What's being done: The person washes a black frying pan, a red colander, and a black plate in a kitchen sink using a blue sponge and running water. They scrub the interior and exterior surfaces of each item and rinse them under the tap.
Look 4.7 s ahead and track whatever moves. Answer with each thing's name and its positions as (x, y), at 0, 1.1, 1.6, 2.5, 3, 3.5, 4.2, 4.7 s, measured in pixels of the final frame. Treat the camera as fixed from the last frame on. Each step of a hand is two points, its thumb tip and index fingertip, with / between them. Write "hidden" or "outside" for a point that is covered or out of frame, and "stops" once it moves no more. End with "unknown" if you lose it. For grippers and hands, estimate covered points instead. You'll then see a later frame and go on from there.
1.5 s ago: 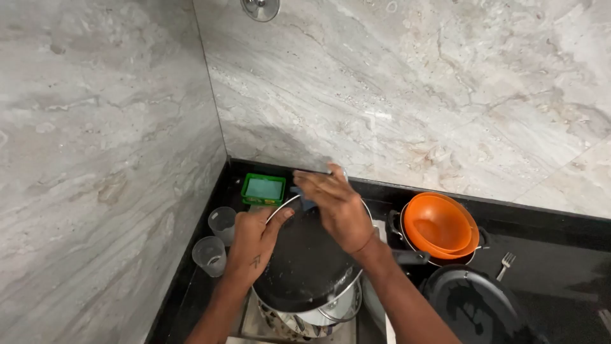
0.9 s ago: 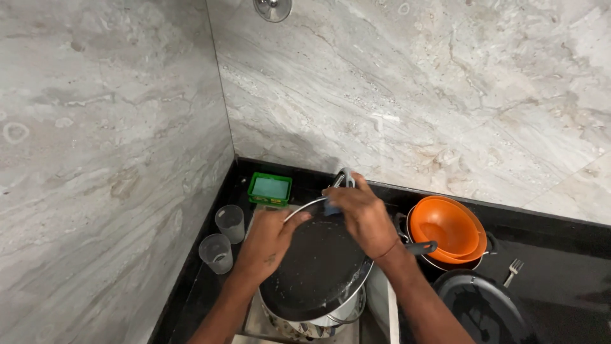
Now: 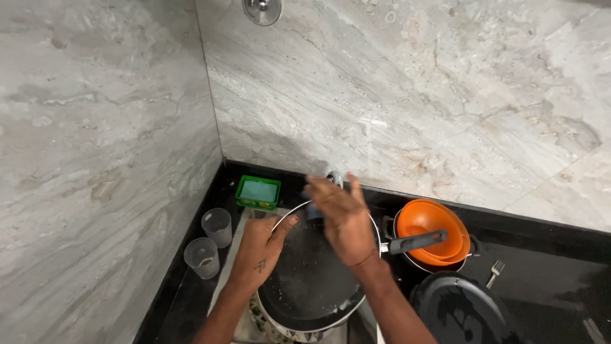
black frying pan with red underside: (315, 265) (321, 266) (321, 276) (319, 280) (314, 289) (311, 287) (320, 278) (330, 270)
blue sponge: (312, 207) (339, 210) (317, 217) (355, 225) (365, 244) (354, 240) (303, 245) (282, 258)
left hand: (295, 216)/(277, 239) (300, 222)/(285, 247) (302, 223)/(274, 249) (288, 234)/(270, 267) (285, 249)/(261, 280) (273, 247)/(253, 280) (274, 232)/(257, 267) (277, 226)/(268, 265)
right hand: (327, 204)/(305, 186) (358, 213)/(338, 195) (339, 222)/(315, 197) (373, 243)/(359, 226) (379, 254)/(374, 243) (366, 252)/(360, 237) (308, 261)/(300, 253) (289, 283)/(278, 262)

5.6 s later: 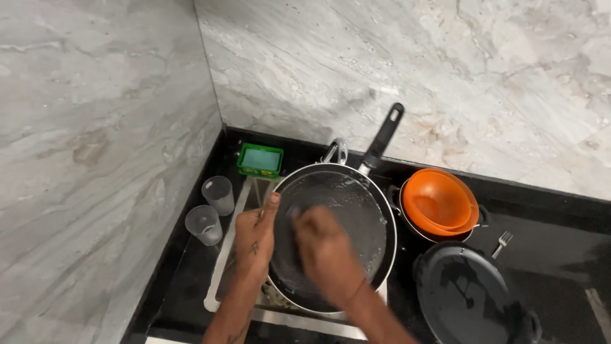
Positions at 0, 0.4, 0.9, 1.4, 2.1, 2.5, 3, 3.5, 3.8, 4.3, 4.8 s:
black frying pan with red underside: (330, 239) (325, 238) (328, 232) (329, 231) (322, 230) (322, 229) (320, 228) (316, 233) (331, 242) (331, 239) (331, 237)
blue sponge: (294, 213) (326, 189) (337, 191) (350, 183) (321, 202) (291, 237) (302, 231) (366, 211) (306, 182) (342, 198) (351, 235)
left hand: (275, 196)/(260, 233) (269, 200)/(259, 237) (275, 196)/(274, 229) (274, 196)/(277, 227) (265, 200)/(263, 233) (267, 199)/(264, 235) (264, 200)/(262, 235) (263, 202)/(270, 232) (278, 202)/(266, 237) stops
right hand: (304, 240)/(291, 219) (329, 215)/(325, 196) (339, 212)/(334, 195) (349, 207)/(346, 190) (331, 222)/(321, 215) (302, 261)/(292, 249) (307, 255)/(297, 235) (365, 220)/(364, 216) (322, 211)/(305, 190) (349, 229)/(339, 212) (352, 263)/(344, 249)

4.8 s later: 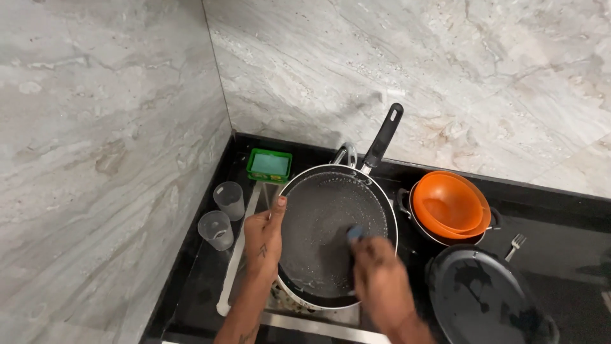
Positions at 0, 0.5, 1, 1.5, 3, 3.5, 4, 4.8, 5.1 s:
black frying pan with red underside: (335, 237) (342, 242) (319, 233) (326, 236) (337, 239) (317, 225) (311, 259) (300, 274) (294, 274)
blue sponge: (355, 235) (306, 192) (350, 252) (297, 201) (339, 175) (290, 272) (358, 219) (334, 222) (347, 190)
left hand: (281, 199)/(268, 235) (286, 201)/(274, 238) (259, 198)/(261, 231) (268, 199)/(259, 235) (277, 206)/(275, 243) (253, 197)/(265, 227) (257, 221)/(251, 257) (339, 210)/(322, 215) (327, 216)/(313, 217)
right hand: (357, 263)/(349, 249) (315, 221)/(302, 203) (371, 273)/(359, 260) (316, 228)/(300, 211) (348, 199)/(335, 181) (314, 302)/(292, 285) (361, 228)/(363, 223) (343, 231)/(341, 227) (356, 200)/(358, 195)

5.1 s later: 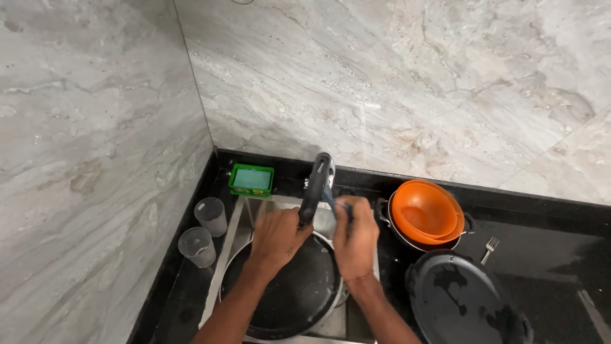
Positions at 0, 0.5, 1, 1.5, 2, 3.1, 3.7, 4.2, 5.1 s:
black frying pan with red underside: (282, 285) (279, 293) (274, 294) (275, 290) (274, 289) (272, 287) (273, 287) (271, 286) (272, 282)
blue sponge: (330, 200) (306, 200) (335, 170) (338, 172) (317, 197) (331, 177) (347, 155) (353, 153) (321, 202)
left hand: (312, 225)/(299, 227) (313, 229)/(295, 228) (322, 239)/(301, 237) (322, 237)/(303, 235) (322, 232)/(300, 231) (320, 232)/(301, 225) (322, 234)/(302, 229) (323, 233)/(302, 227) (316, 228)/(303, 221)
right hand: (339, 209)/(341, 204) (322, 213)/(313, 205) (344, 190)/(339, 180) (349, 188)/(345, 182) (333, 209)/(327, 201) (339, 189)/(339, 188) (353, 163)/(357, 161) (360, 160)/(363, 163) (324, 207)/(330, 209)

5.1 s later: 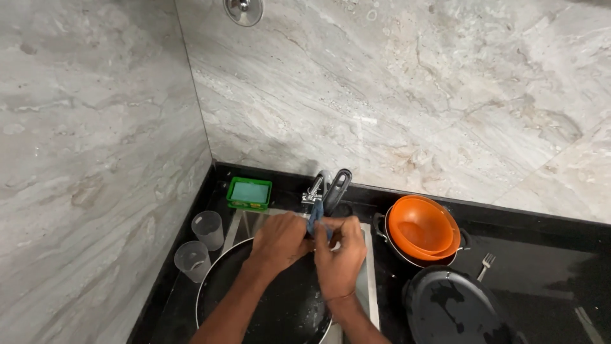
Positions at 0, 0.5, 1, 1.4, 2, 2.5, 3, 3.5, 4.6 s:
black frying pan with red underside: (267, 298) (283, 281) (303, 261) (299, 264) (297, 277) (291, 279) (286, 281) (290, 280) (292, 258)
blue sponge: (316, 219) (323, 187) (317, 213) (309, 171) (299, 204) (300, 201) (298, 190) (292, 210) (307, 220)
left hand: (312, 243)/(299, 236) (320, 243)/(308, 233) (311, 225)/(305, 203) (304, 221)/(292, 192) (303, 216)/(312, 191) (298, 225)/(293, 207) (301, 230)/(293, 212) (305, 229)/(308, 217) (302, 205)/(299, 207)
right hand: (319, 224)/(326, 225) (333, 196)/(327, 191) (314, 218)/(313, 208) (304, 183)/(301, 166) (299, 213)/(298, 196) (301, 207)/(297, 194) (309, 202)/(300, 179) (306, 223)/(301, 210) (312, 228)/(311, 216)

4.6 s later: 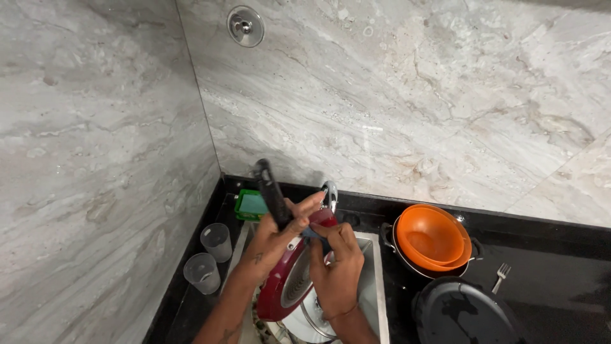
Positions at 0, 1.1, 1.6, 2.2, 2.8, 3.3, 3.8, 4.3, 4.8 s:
black frying pan with red underside: (297, 270) (312, 278) (296, 274) (302, 290) (309, 291) (315, 292) (317, 287) stops
blue sponge: (311, 233) (294, 239) (282, 242) (306, 227) (299, 247) (339, 224) (345, 222) (343, 227) (352, 223)
left hand: (305, 218)/(304, 220) (277, 195)/(281, 221) (267, 193)/(284, 192) (266, 206)/(264, 237) (252, 231)/(250, 263) (235, 245)/(234, 277) (223, 249)/(225, 284) stops
right hand: (317, 241)/(315, 229) (309, 245)/(304, 231) (297, 258)/(290, 248) (311, 240)/(305, 226) (297, 262)/(298, 241) (344, 233)/(341, 225) (349, 229)/(347, 216) (344, 242)/(344, 223) (356, 234)/(354, 221)

